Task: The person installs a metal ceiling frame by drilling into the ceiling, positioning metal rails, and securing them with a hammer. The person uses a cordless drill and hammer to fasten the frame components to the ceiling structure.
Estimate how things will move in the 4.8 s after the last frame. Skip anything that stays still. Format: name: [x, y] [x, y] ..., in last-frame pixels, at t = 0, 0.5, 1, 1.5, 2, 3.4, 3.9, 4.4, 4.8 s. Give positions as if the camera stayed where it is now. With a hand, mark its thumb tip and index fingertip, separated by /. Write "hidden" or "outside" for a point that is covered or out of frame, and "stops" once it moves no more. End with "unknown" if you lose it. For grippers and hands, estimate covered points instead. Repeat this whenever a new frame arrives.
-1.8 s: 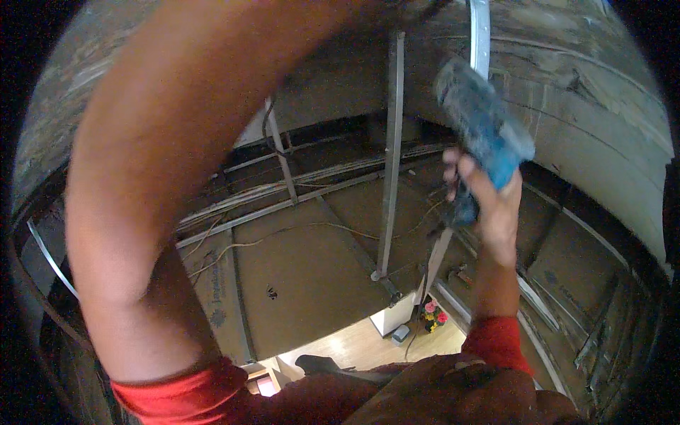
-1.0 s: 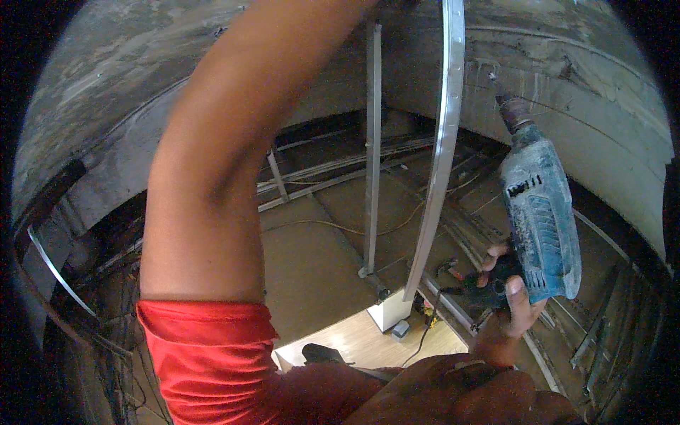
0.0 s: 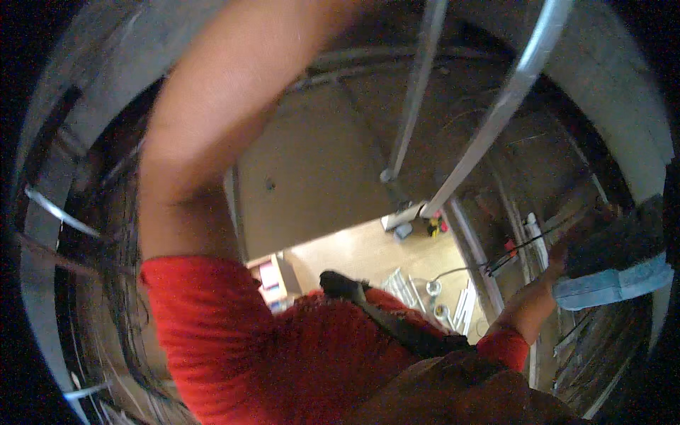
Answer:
blue-grey power drill: [616, 271] [598, 237] [605, 265] [595, 257] [619, 160] [595, 87] [592, 29] [592, 17] [590, 18]
metal rail with bent end: [497, 119] [497, 119] [497, 119] [497, 119] [497, 119] [497, 119] [543, 79] [540, 73] [533, 70]
right hand: [593, 206]/[622, 202] [604, 204]/[629, 206] [602, 205]/[626, 206] [600, 221]/[624, 222] [608, 175]/[636, 175] [582, 118]/[624, 105] unknown

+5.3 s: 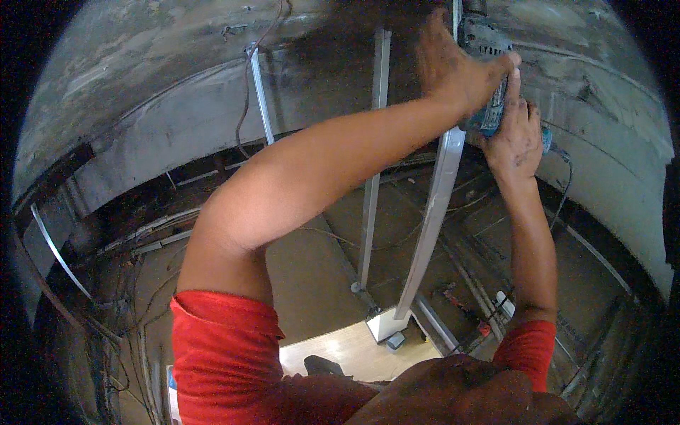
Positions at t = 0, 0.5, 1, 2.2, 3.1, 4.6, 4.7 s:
left hand: [511, 59]/[437, 24] [516, 65]/[430, 37] [507, 62]/[440, 22] [510, 57]/[446, 21] [505, 57]/[434, 18] [510, 54]/[445, 27] [512, 53]/[447, 27]
right hand: [488, 124]/[517, 70] [486, 118]/[508, 72] [487, 116]/[507, 69] stops

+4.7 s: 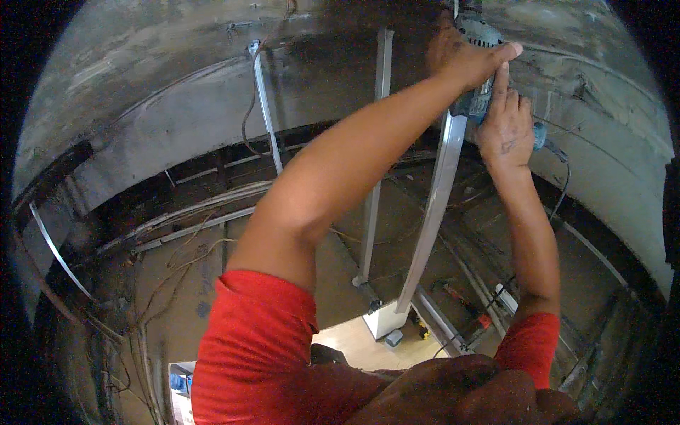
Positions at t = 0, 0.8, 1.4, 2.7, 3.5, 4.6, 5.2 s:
blue-grey power drill: [478, 51] [484, 50] [492, 50] [492, 82] [475, 235] [456, 282] [408, 309]
metal rail with bent end: [444, 170] [444, 170] [444, 170] [443, 151] [372, 245] [331, 295] [320, 328]
left hand: [513, 48]/[451, 23] [517, 79]/[468, 40] [517, 71]/[458, 36] [465, 14]/[455, 36] [364, 142]/[375, 166] [325, 303]/[318, 297] [309, 330]/[307, 318]
right hand: [495, 108]/[504, 61] [495, 121]/[507, 87] [508, 117]/[521, 81] [467, 131]/[515, 92] [464, 265]/[476, 252] [446, 318]/[449, 305] [415, 340]/[406, 322]

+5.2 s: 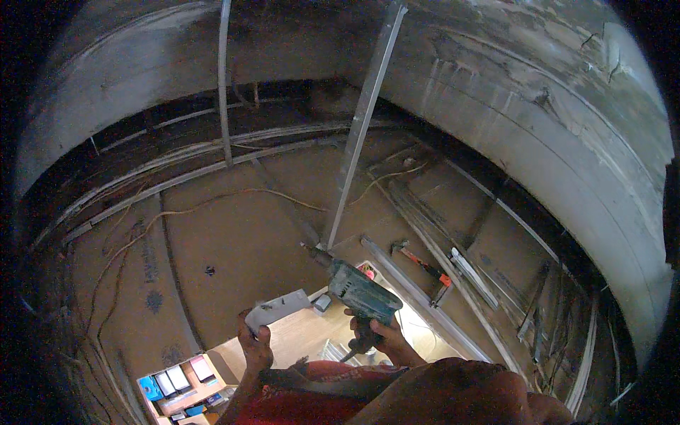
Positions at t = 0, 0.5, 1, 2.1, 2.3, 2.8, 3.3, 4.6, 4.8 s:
blue-grey power drill: [361, 291] [356, 291] [357, 287] [326, 275] [318, 270] [311, 275] [309, 276] [297, 267] [298, 270]
metal rail with bent end: [263, 314] [249, 309] [230, 303] [232, 294] [234, 287] [238, 297] [248, 292] stops
left hand: [266, 326]/[256, 311] [253, 317]/[241, 308] [240, 307]/[223, 297] [172, 237]/[210, 245] [177, 218]/[208, 232] [180, 228]/[207, 250] [193, 228]/[224, 239] [183, 222]/[217, 237] [187, 224]/[219, 232]
right hand: [374, 322]/[359, 303] [367, 320]/[352, 301] [376, 318]/[354, 307] [364, 303]/[322, 298] [358, 295]/[315, 290] [346, 301]/[308, 294] [348, 301]/[310, 299] [330, 295]/[299, 290] [329, 298]/[300, 293]

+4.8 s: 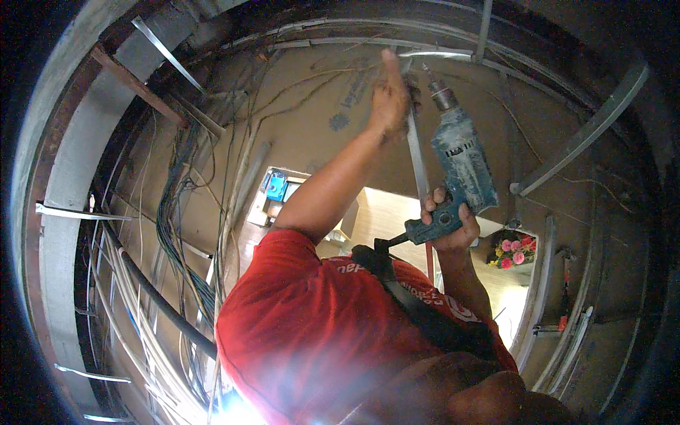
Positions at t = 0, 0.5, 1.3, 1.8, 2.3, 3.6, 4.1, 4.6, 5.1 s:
blue-grey power drill: [463, 161] [461, 162] [464, 166] [505, 208] [510, 220] [530, 192] [523, 171] [518, 170] [435, 219]
metal rail with bent end: [416, 159] [419, 160] [413, 157] [380, 155] [357, 131] [399, 200] [402, 219] [394, 213] [373, 205]
left hand: [386, 53]/[417, 83] [386, 51]/[421, 85] [376, 47]/[411, 80] [366, 67]/[378, 76] [360, 77]/[350, 50] [440, 162]/[444, 164] [449, 185]/[456, 177] [411, 200]/[416, 206] [395, 170]/[396, 182]
right hand: [467, 207]/[449, 182] [464, 211]/[442, 184] [465, 219]/[443, 192] [483, 265]/[473, 233] [486, 264]/[482, 233] [480, 211]/[510, 198] [473, 181]/[510, 169] [482, 187]/[508, 182] [424, 248]/[449, 223]

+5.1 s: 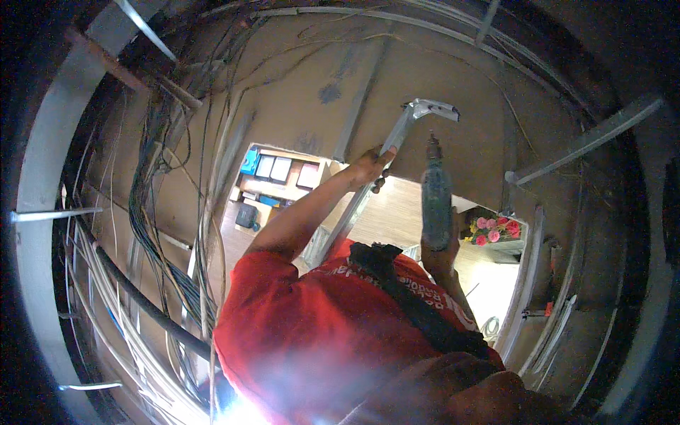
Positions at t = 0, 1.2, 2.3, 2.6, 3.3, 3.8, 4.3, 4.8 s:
blue-grey power drill: [436, 202] [427, 180] stops
left hand: [396, 147]/[392, 159] [399, 155]/[385, 148] [388, 159]/[375, 136] [389, 159]/[376, 138] [391, 154]/[378, 130] [389, 155]/[378, 135] [391, 158]/[380, 137] [392, 160]/[379, 135]
right hand: [423, 231]/[449, 207] [419, 210]/[443, 186] [406, 205]/[437, 180] stops

